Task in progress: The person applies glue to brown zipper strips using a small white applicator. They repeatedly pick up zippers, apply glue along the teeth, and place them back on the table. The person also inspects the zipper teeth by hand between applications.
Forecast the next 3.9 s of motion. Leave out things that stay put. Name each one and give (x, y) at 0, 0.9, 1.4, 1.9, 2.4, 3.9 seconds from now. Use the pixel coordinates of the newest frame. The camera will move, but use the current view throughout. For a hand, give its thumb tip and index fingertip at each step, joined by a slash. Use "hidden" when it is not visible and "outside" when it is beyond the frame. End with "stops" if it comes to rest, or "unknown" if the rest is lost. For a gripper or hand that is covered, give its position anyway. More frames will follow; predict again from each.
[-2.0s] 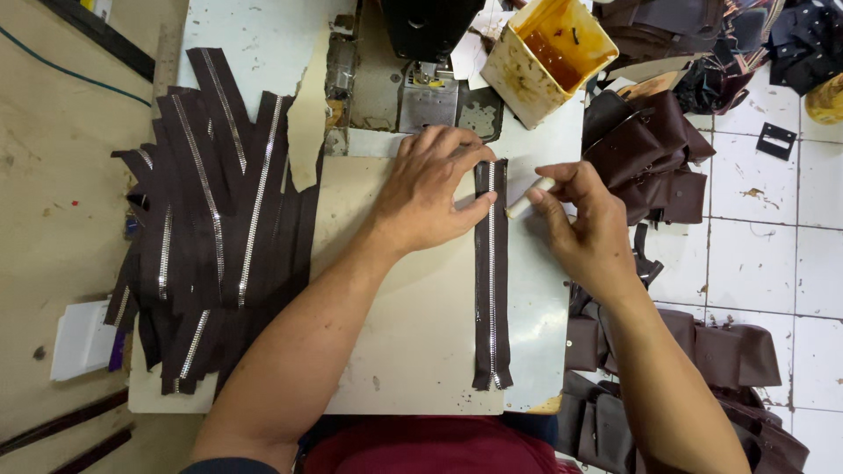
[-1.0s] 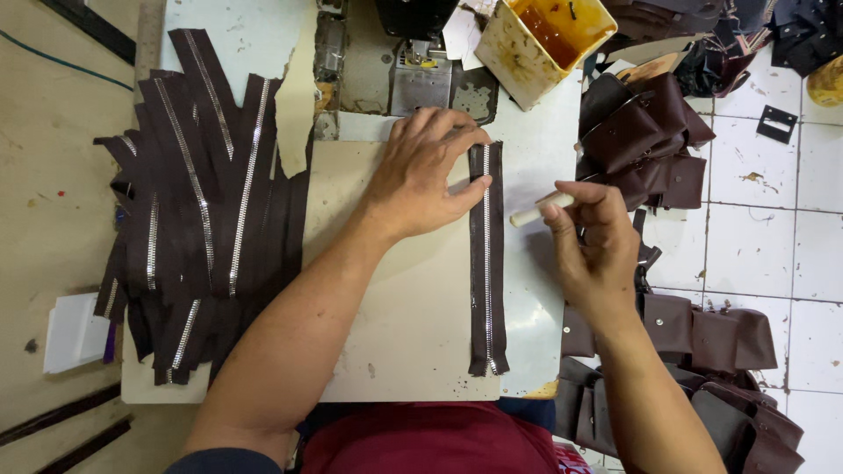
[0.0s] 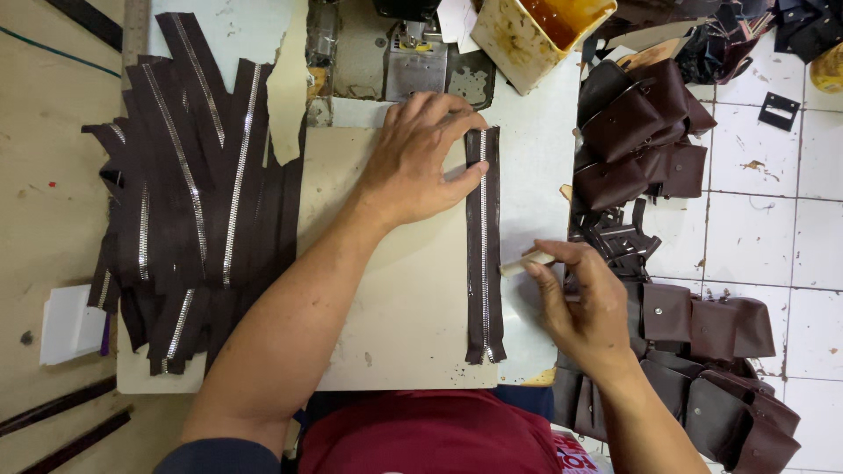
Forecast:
small white glue applicator: (527, 262) (534, 265) (524, 288) (525, 274) (520, 297) (594, 255)
right hand: (533, 264)/(540, 243) (545, 269)/(556, 251) (522, 291)/(529, 280) (527, 278)/(535, 263) (530, 305)/(526, 290) (612, 259)/(628, 240)

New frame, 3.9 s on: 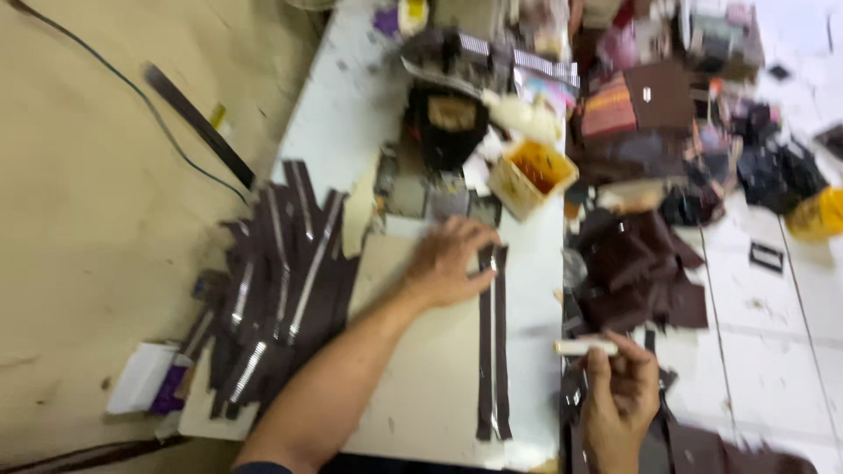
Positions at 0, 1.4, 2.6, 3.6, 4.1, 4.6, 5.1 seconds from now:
small white glue applicator: (585, 348) (530, 356) (565, 337) (541, 336) (542, 335) (552, 351) (550, 346)
brown zipper strip with metal teeth: (493, 342) (496, 327) (521, 260) (467, 16) (463, 11) (467, 17) (467, 17)
brown zipper strip with metal teeth: (310, 267) (310, 267) (310, 267) (310, 267) (310, 267) (310, 267) (306, 286)
left hand: (493, 275)/(497, 245) (498, 261)/(503, 233) (544, 214)/(554, 191) outside outside (254, 174)/(253, 161) (318, 213)/(318, 200)
right hand: (599, 351)/(611, 337) (535, 355)/(541, 340) (583, 339)/(586, 326) (553, 334)/(561, 324) (556, 333)/(564, 323) (567, 347)/(574, 330) (565, 344)/(567, 328)

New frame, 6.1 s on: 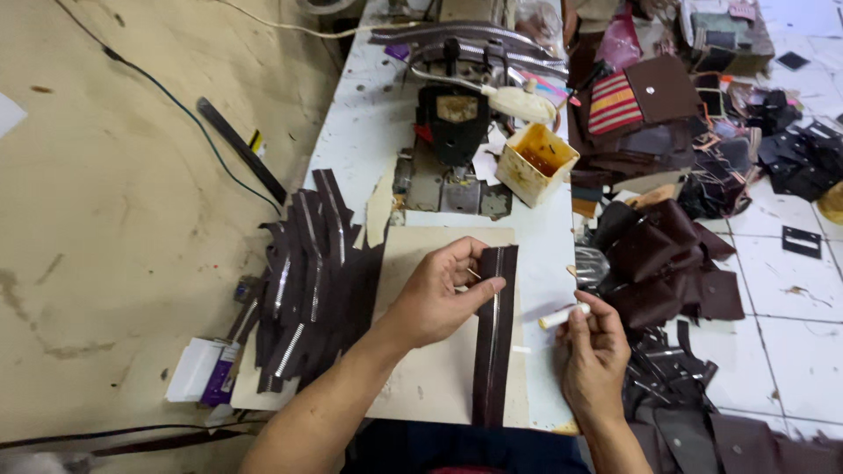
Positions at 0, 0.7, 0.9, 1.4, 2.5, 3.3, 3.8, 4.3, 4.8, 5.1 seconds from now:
small white glue applicator: (564, 316) (563, 315) (569, 284) (493, 224) (503, 235) stops
brown zipper strip with metal teeth: (494, 336) (485, 328) (474, 324) (470, 324) (474, 341) (474, 332) (488, 327) (564, 296) (570, 303) (570, 302)
left hand: (502, 283)/(500, 271) (478, 250)/(478, 231) (460, 240)/(456, 225) (456, 245)/(453, 227) (488, 263)/(485, 273) (471, 253)/(466, 233) (469, 250)/(460, 236) (497, 284)/(487, 256) (502, 292)/(495, 264) (502, 293)/(497, 266)
right hand: (578, 310)/(578, 295) (575, 307)/(580, 288) (566, 273)/(568, 258) (492, 236)/(484, 207) (491, 242)/(487, 260) (486, 260)/(489, 255) (488, 262)/(481, 251) (533, 301)/(534, 308) (539, 306)/(544, 309) (540, 306)/(542, 304)

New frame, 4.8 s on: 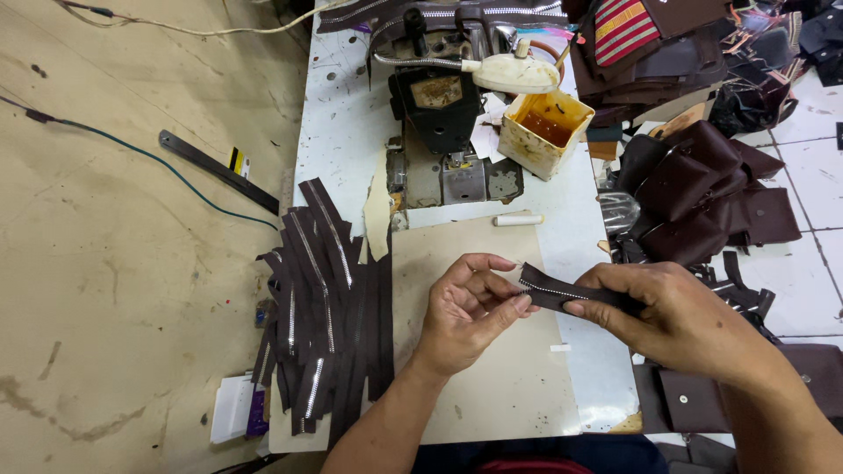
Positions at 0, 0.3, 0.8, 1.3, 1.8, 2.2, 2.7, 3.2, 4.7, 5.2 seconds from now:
brown zipper strip with metal teeth: (609, 303) (608, 302) (612, 303) (613, 304) (618, 306) (637, 322) (635, 322) (640, 317) (631, 300) (631, 310)
left hand: (527, 304)/(513, 271) (527, 305)/(515, 273) (528, 309)/(518, 282) (521, 302)/(512, 281) (525, 305)/(515, 282) (546, 320)/(533, 294) (547, 320)/(536, 296) (554, 326)/(543, 300) (529, 306)/(507, 279) (539, 313)/(523, 284)
right hand: (572, 313)/(578, 312) (574, 314)/(576, 308) (580, 317)/(588, 320) (580, 316)/(597, 326) (583, 318)/(588, 320) (602, 331)/(601, 331) (599, 332)/(602, 334) (604, 327)/(618, 343) (597, 310)/(586, 264) (600, 320)/(586, 274)

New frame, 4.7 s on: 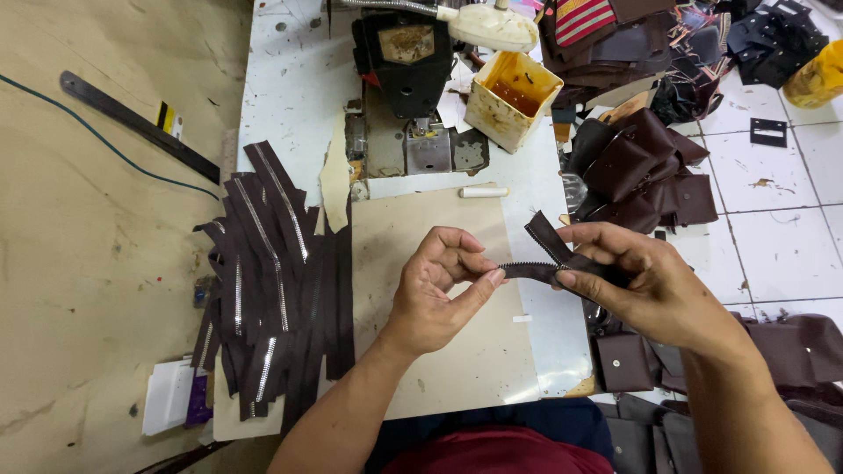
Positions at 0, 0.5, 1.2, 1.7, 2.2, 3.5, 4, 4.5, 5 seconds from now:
brown zipper strip with metal teeth: (598, 271) (597, 281) (595, 286) (576, 295) (579, 300) (597, 300) (606, 303) stops
left hand: (499, 278)/(478, 251) (508, 285)/(493, 256) (516, 289)/(502, 259) (514, 289)/(508, 256) (522, 293)/(513, 258) (517, 287)/(506, 258) (510, 287)/(501, 260) stops
right hand: (564, 281)/(555, 236) (566, 292)/(554, 247) (562, 296)/(550, 252) (539, 309)/(529, 265) (544, 316)/(529, 273) (565, 320)/(535, 270) (576, 326)/(540, 276) stops

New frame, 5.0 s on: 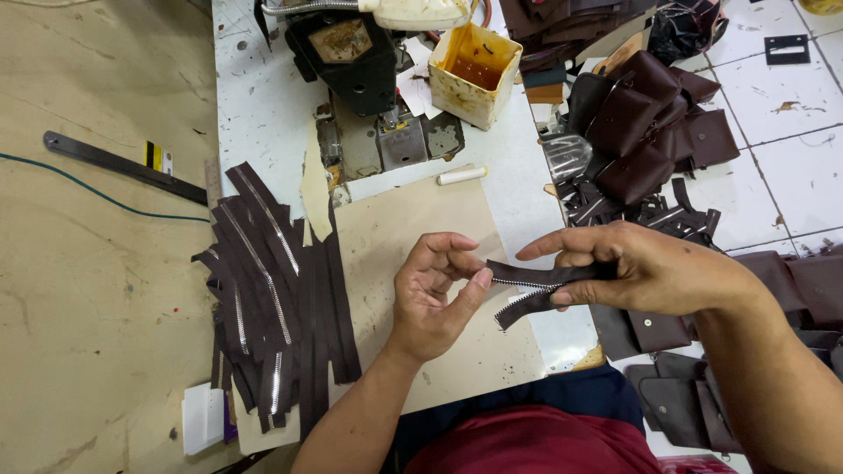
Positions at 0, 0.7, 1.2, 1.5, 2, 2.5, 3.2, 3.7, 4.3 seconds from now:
small white glue applicator: (461, 175) (461, 175) (461, 175) (461, 175) (461, 175) (455, 165) (551, 168) (553, 176) (551, 184)
brown zipper strip with metal teeth: (586, 275) (586, 275) (582, 257) (515, 260) (436, 229) (443, 232) (472, 223) (454, 189) (467, 211)
left hand: (487, 277)/(473, 249) (488, 276)/(476, 247) (497, 275)/(479, 233) (451, 236)/(434, 209) (369, 197)/(344, 180) (375, 198)/(347, 176) (482, 246)/(441, 197) (471, 213)/(432, 165) (491, 261)/(459, 187)
right hand: (559, 301)/(515, 260) (561, 303)/(519, 261) (549, 284)/(512, 237) (476, 271)/(457, 218) (452, 210)/(435, 181) (454, 179)/(452, 157) (539, 180)/(543, 165) (539, 184)/(544, 160) (537, 187)/(548, 166)

